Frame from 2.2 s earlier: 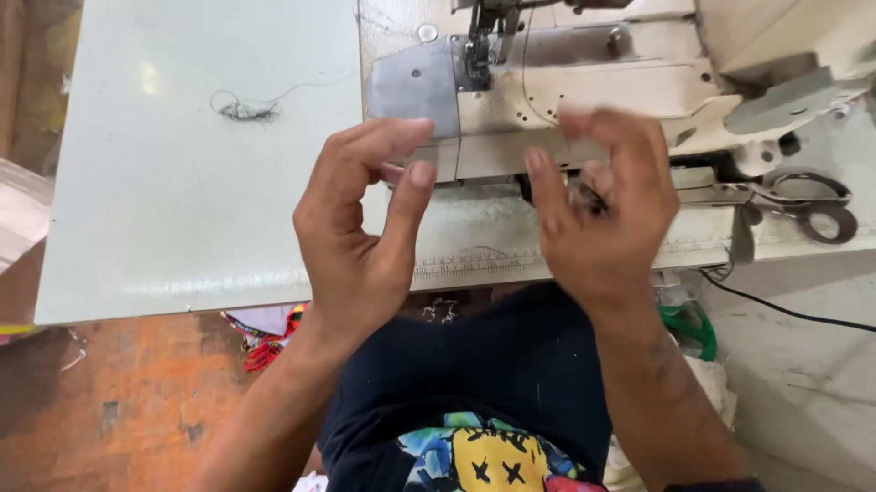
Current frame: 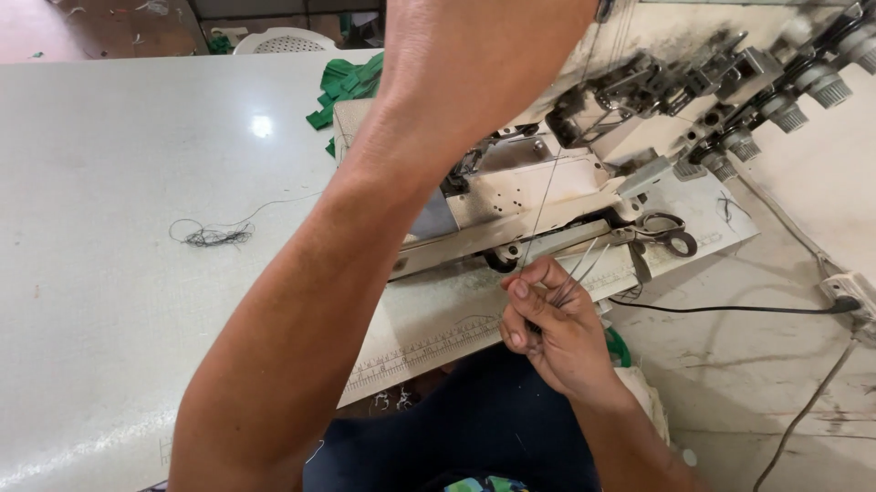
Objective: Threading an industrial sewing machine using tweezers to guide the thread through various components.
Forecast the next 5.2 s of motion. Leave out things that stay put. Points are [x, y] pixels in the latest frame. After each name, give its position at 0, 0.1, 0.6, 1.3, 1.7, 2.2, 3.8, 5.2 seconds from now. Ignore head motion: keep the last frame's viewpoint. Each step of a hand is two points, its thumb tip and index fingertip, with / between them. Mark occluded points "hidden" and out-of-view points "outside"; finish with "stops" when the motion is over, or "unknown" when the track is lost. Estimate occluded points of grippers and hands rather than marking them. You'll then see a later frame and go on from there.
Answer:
curved metal tweezers: [580, 268] [584, 270] [593, 283] [639, 148] [600, 80] [624, 165] [658, 136] [652, 201]
dark sewing thread strand: [547, 191] [545, 193] [548, 203] [522, 187] [505, 191] [557, 217] [538, 213] [566, 219]
left hand: outside/[555, 19] [539, 1]/[518, 45] [396, 146]/[385, 169] [392, 137]/[378, 161] [390, 131]/[375, 155] [601, 4]/[544, 73] [382, 141]/[365, 132] [610, 64]/[606, 119]
right hand: [516, 278]/[510, 281] [517, 278]/[509, 283] [538, 286]/[529, 287] [603, 56]/[647, 43] [591, 8]/[611, 35] [644, 69]/[637, 74] [598, 80]/[609, 117] [585, 141]/[684, 109]

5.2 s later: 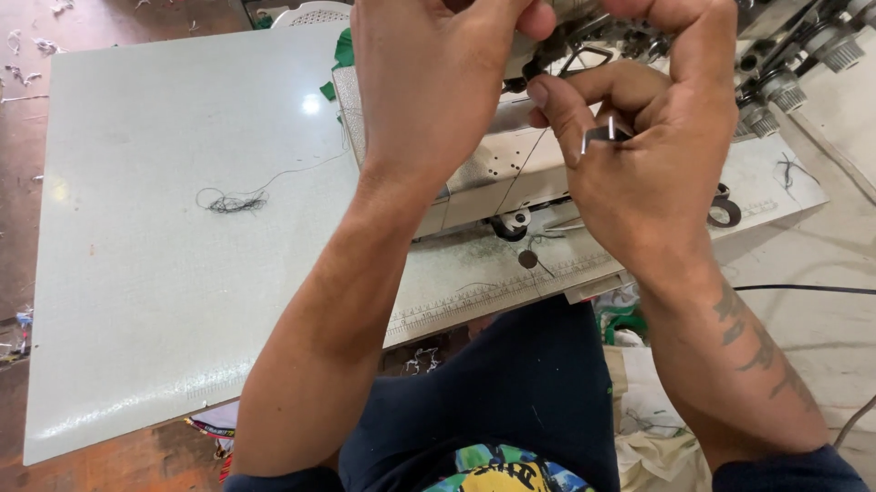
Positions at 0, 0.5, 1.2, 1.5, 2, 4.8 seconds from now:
curved metal tweezers: [604, 134] [604, 131] [632, 157] [669, 158] [665, 167] hidden
dark sewing thread strand: [526, 161] [524, 162] [545, 165] [563, 165] [574, 169] hidden
right hand: [538, 74]/[621, 24] [534, 73]/[622, 7] [560, 97]/[650, 39] [589, 95]/[673, 43] [573, 117]/[641, 64] outside/[668, 30]

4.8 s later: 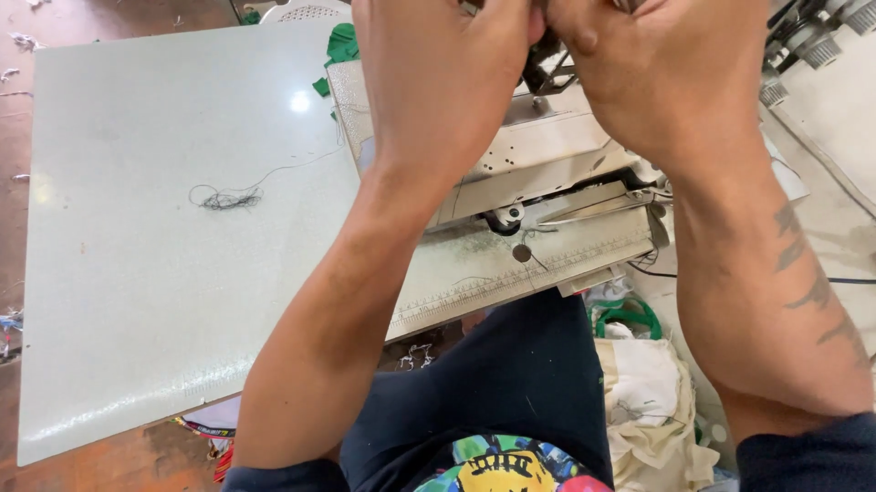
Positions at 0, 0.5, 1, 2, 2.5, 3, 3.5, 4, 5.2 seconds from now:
curved metal tweezers: hidden [588, 89] [626, 81] [606, 53] [611, 54] [620, 52] [619, 52] [619, 52] [641, 60]
dark sewing thread strand: hidden hidden [520, 102] [511, 136] [514, 139] [517, 136] stops
right hand: outside/[660, 29] [546, 49]/[555, 32] [528, 71]/[534, 67] [527, 27]/[532, 57] [531, 31]/[535, 60] [529, 32]/[533, 59] [528, 35]/[529, 62] [529, 40]/[532, 63] [539, 38]/[543, 67]

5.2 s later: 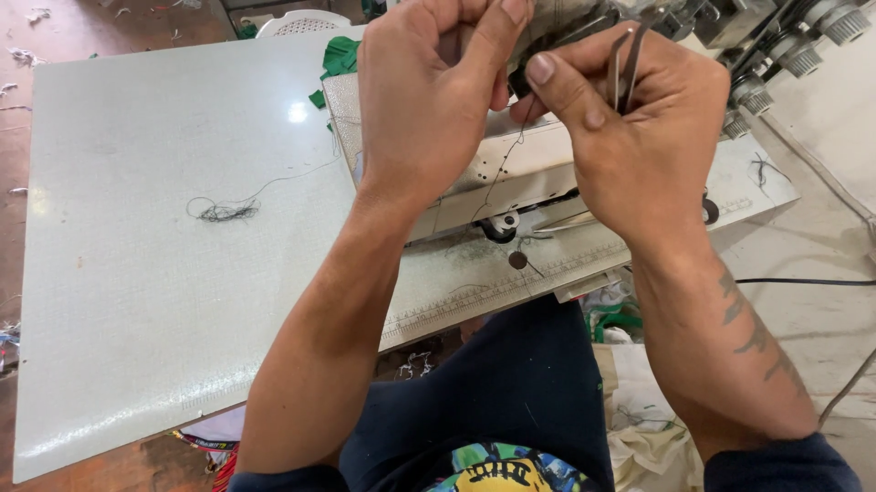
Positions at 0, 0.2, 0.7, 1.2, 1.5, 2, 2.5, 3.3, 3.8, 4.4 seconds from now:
curved metal tweezers: [624, 74] [628, 71] [676, 87] [625, 146] [616, 151] [550, 158] [530, 168] [535, 197] [582, 172] [548, 167]
dark sewing thread strand: [512, 150] [515, 150] [560, 147] [543, 160] [517, 163] [509, 126] [495, 118] [510, 138] [502, 164] [500, 141]
left hand: outside/[498, 89] outside/[500, 89] [513, 23]/[511, 47] [489, 71]/[482, 79] [509, 66]/[498, 74] [489, 122]/[490, 117] [514, 313]/[540, 311] [397, 289]/[416, 323] [446, 223]/[439, 271] [494, 228]/[500, 270]
right hand: [525, 53]/[530, 81] [538, 52]/[536, 78] [588, 50]/[591, 63] [561, 114]/[568, 139] [539, 114]/[551, 131] [534, 143]/[524, 140] [491, 134]/[496, 131] [510, 154]/[509, 158] [499, 184]/[509, 184] [485, 159]/[488, 170]

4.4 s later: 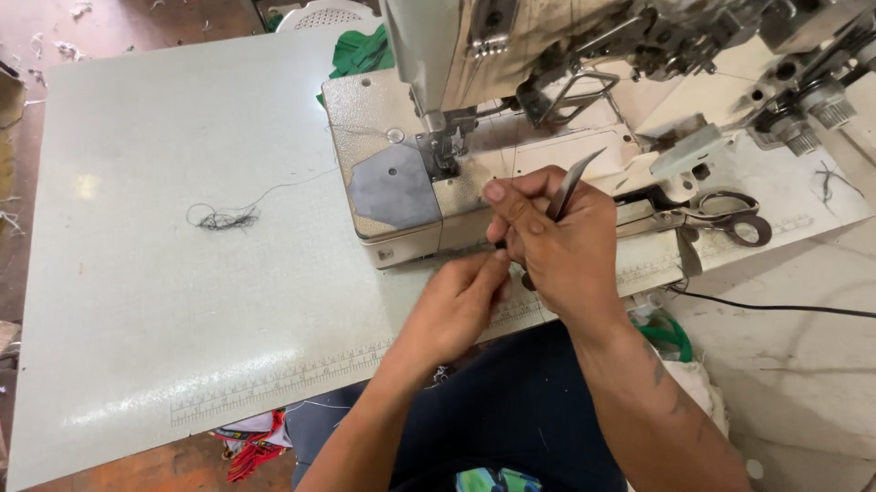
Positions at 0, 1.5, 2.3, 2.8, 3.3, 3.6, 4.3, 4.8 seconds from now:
curved metal tweezers: [564, 193] [693, 222] [525, 261] [635, 255] [601, 256] [571, 257] [584, 264] [591, 268]
large black-handled scissors: [684, 219] [684, 219] [684, 219] [711, 233] [633, 295] [623, 309] [630, 281] [670, 239]
dark sewing thread strand: [509, 161] [605, 164] [546, 166] [550, 175] [568, 179] [573, 186] [560, 186] [554, 182]
left hand: [502, 255]/[507, 301] [413, 260]/[454, 243] [453, 245]/[530, 243] [443, 202]/[456, 193] [451, 201]/[466, 227] [486, 226]/[474, 250] [465, 228]/[460, 247] [451, 189]/[453, 195]
right hand: [491, 182]/[495, 192] [632, 217]/[631, 220] [493, 270]/[489, 294] [636, 254]/[597, 231] [597, 308]/[587, 285] [530, 278]/[552, 300] [545, 276]/[562, 267] [593, 256]/[563, 240]

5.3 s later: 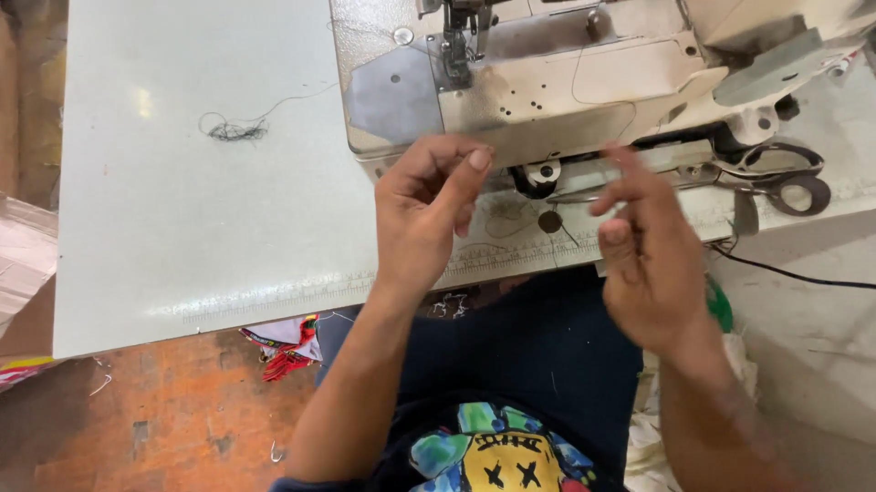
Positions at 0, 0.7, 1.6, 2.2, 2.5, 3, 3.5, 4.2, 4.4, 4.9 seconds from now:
curved metal tweezers: [587, 205] [513, 192] [530, 161] [577, 129] [578, 123] [580, 115] [577, 113] [559, 106] [564, 107] [555, 106]
dark sewing thread strand: [576, 90] [572, 91] [576, 91] [529, 96] [510, 98] [485, 101] [490, 99] hidden hidden hidden
left hand: [481, 158]/[486, 159] [470, 187]/[475, 184] [433, 189]/[413, 141] [477, 127]/[428, 85] [484, 133]/[395, 95] [471, 130]/[398, 95] stops
right hand: [608, 225]/[599, 199] [521, 210]/[518, 183] [532, 168]/[522, 176] [525, 60]/[515, 86] [529, 64]/[519, 84] [542, 67]/[526, 82] [538, 64]/[522, 78] [530, 64]/[512, 82] [533, 65]/[518, 85] [519, 60]/[508, 84]

